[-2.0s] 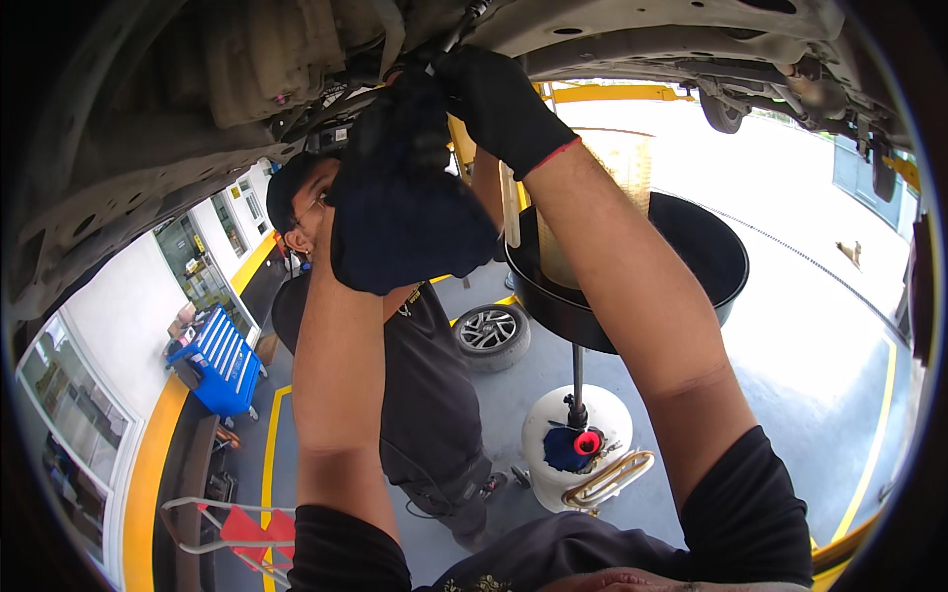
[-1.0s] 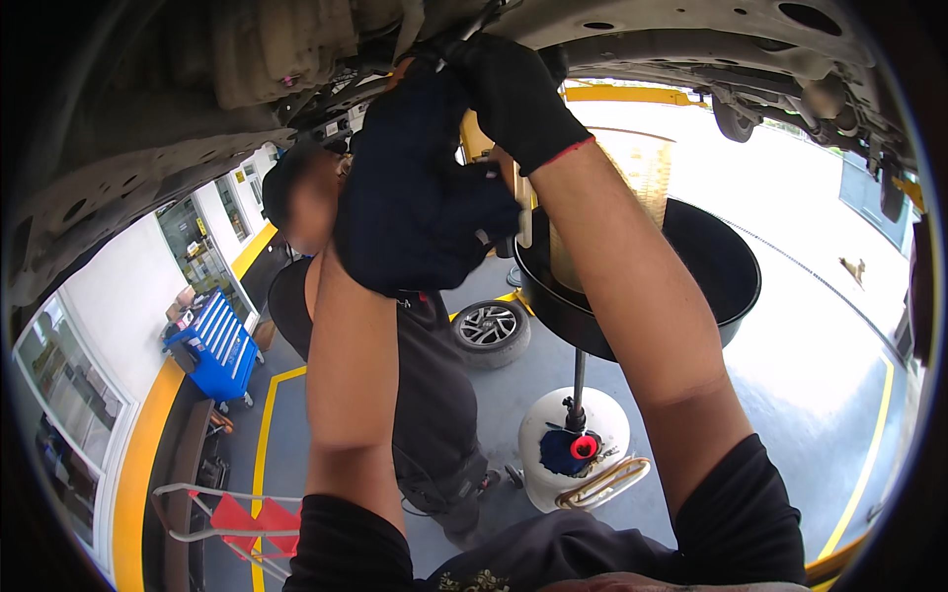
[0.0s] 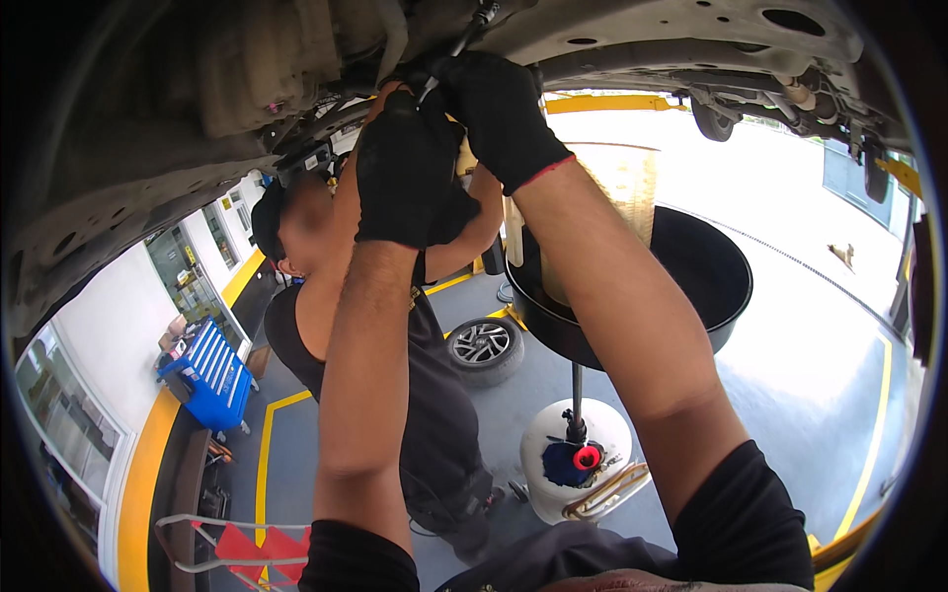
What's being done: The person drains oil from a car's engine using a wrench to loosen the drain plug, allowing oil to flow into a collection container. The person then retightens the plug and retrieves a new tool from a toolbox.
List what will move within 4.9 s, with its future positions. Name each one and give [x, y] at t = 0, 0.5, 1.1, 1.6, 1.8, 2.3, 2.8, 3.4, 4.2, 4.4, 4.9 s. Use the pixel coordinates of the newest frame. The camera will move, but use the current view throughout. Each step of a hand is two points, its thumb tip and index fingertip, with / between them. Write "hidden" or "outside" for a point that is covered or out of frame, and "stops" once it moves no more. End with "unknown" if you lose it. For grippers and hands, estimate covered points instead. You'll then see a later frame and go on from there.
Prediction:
chrome socket wrench: [453, 53] [454, 54] [454, 58] [450, 53] [450, 58] [456, 54] [455, 55] [451, 55] [444, 80] [447, 128] [487, 466]
dark navy rag: [452, 204] [466, 222] [426, 237] [458, 235] [457, 237] [411, 220] [402, 235] [440, 225] [399, 225] [392, 235] [447, 518]
left hand: [442, 122]/[429, 95] [429, 126]/[420, 100] [436, 151]/[431, 121] [450, 129]/[441, 93] [412, 97]/[421, 87] [436, 131]/[436, 110] [418, 122]/[427, 108] [409, 127]/[407, 90] [361, 110]/[376, 68] [370, 107]/[390, 60] [403, 443]/[414, 422]
right hand: [438, 97]/[429, 76] [435, 95]/[426, 71] [442, 118]/[427, 79] [430, 110]/[417, 75] [435, 101]/[421, 77] [430, 100]/[422, 83] [424, 116]/[415, 77] [426, 101]/[420, 84] [406, 119]/[403, 127] [414, 207]/[406, 193] [504, 502]/[496, 491]

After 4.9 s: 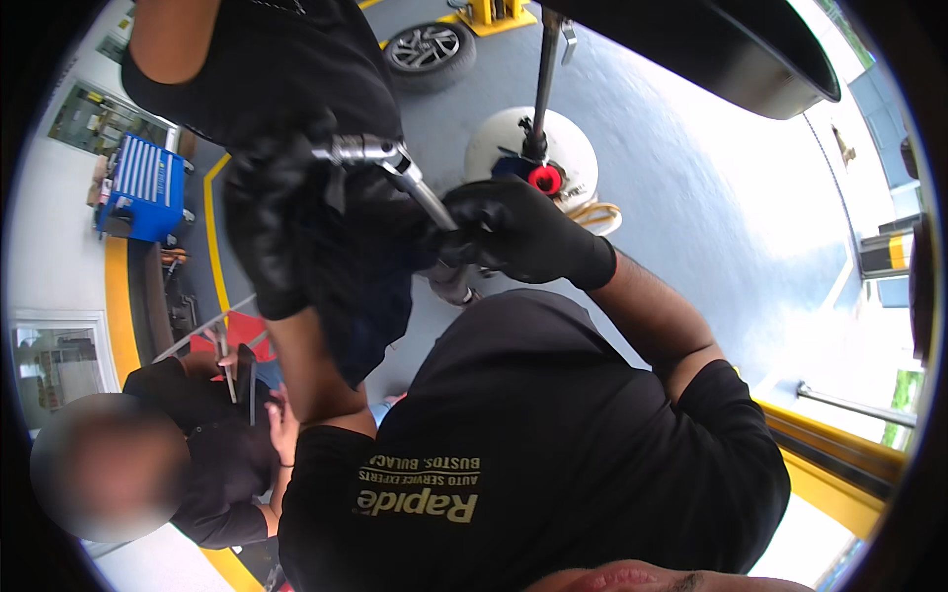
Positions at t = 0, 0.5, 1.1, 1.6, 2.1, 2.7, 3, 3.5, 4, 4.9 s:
chrome socket wrench: [415, 185] [580, 268] [658, 332] [575, 201] [597, 222] [595, 227] [612, 227] [604, 196] [596, 169] [553, 143]
dark navy rag: [360, 281] [513, 244] [512, 230] [556, 240] [570, 255] [604, 266] [641, 268] [629, 263] [618, 186] [720, 334]
left hand: [279, 169]/[291, 130] [511, 183]/[511, 181] [488, 183]/[494, 186] [510, 183]/[539, 182] [580, 285]/[574, 257] [577, 233]/[585, 219] [624, 241]/[622, 234] [596, 248]/[617, 246] [582, 181]/[586, 172] [719, 325]/[726, 330]
right hand: [444, 245]/[432, 226] [589, 290]/[583, 297] [654, 345]/[647, 352] [565, 227]/[564, 225] [565, 246]/[556, 230] [618, 291]/[605, 275] [659, 289]/[653, 289] [655, 265]/[650, 272] [655, 189]/[654, 191] [540, 148]/[543, 152]

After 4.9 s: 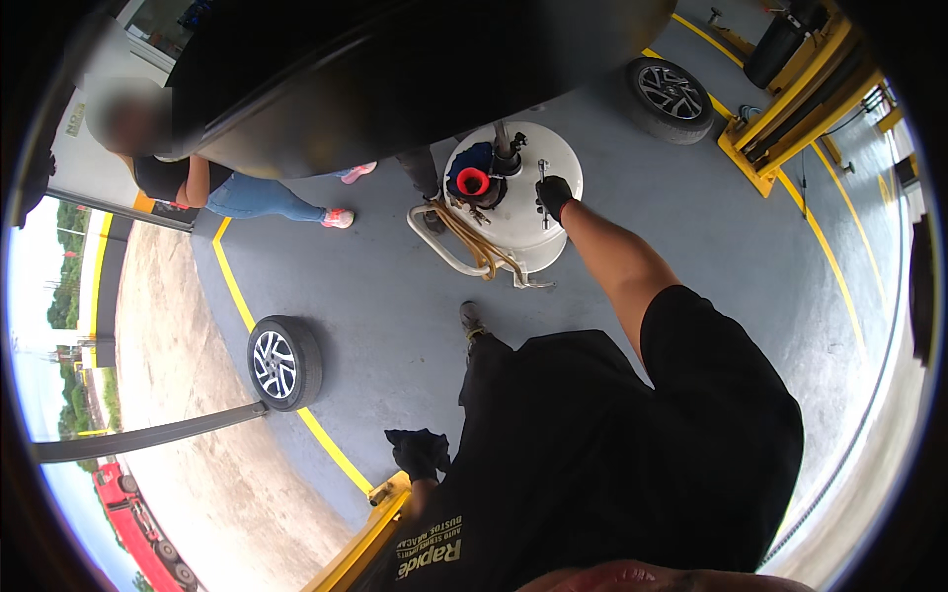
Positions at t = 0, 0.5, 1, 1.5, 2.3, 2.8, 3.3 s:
chrome socket wrench: [544, 192] [520, 181] stops
dark navy rag: [418, 448] [367, 403] [475, 274] [556, 255] [563, 265] [533, 271] [493, 257]
left hand: [430, 448]/[423, 456] [387, 396]/[371, 384] [452, 238]/[470, 238] [583, 262]/[561, 233] [579, 278]/[569, 234] [540, 271]/[533, 248] [500, 235]/[464, 208]
right hand: [535, 184]/[533, 189] [522, 179]/[520, 177] [545, 191]/[541, 189] [545, 236]/[530, 232] [568, 220]/[542, 233] [533, 231]/[511, 234] [493, 257]/[473, 220]

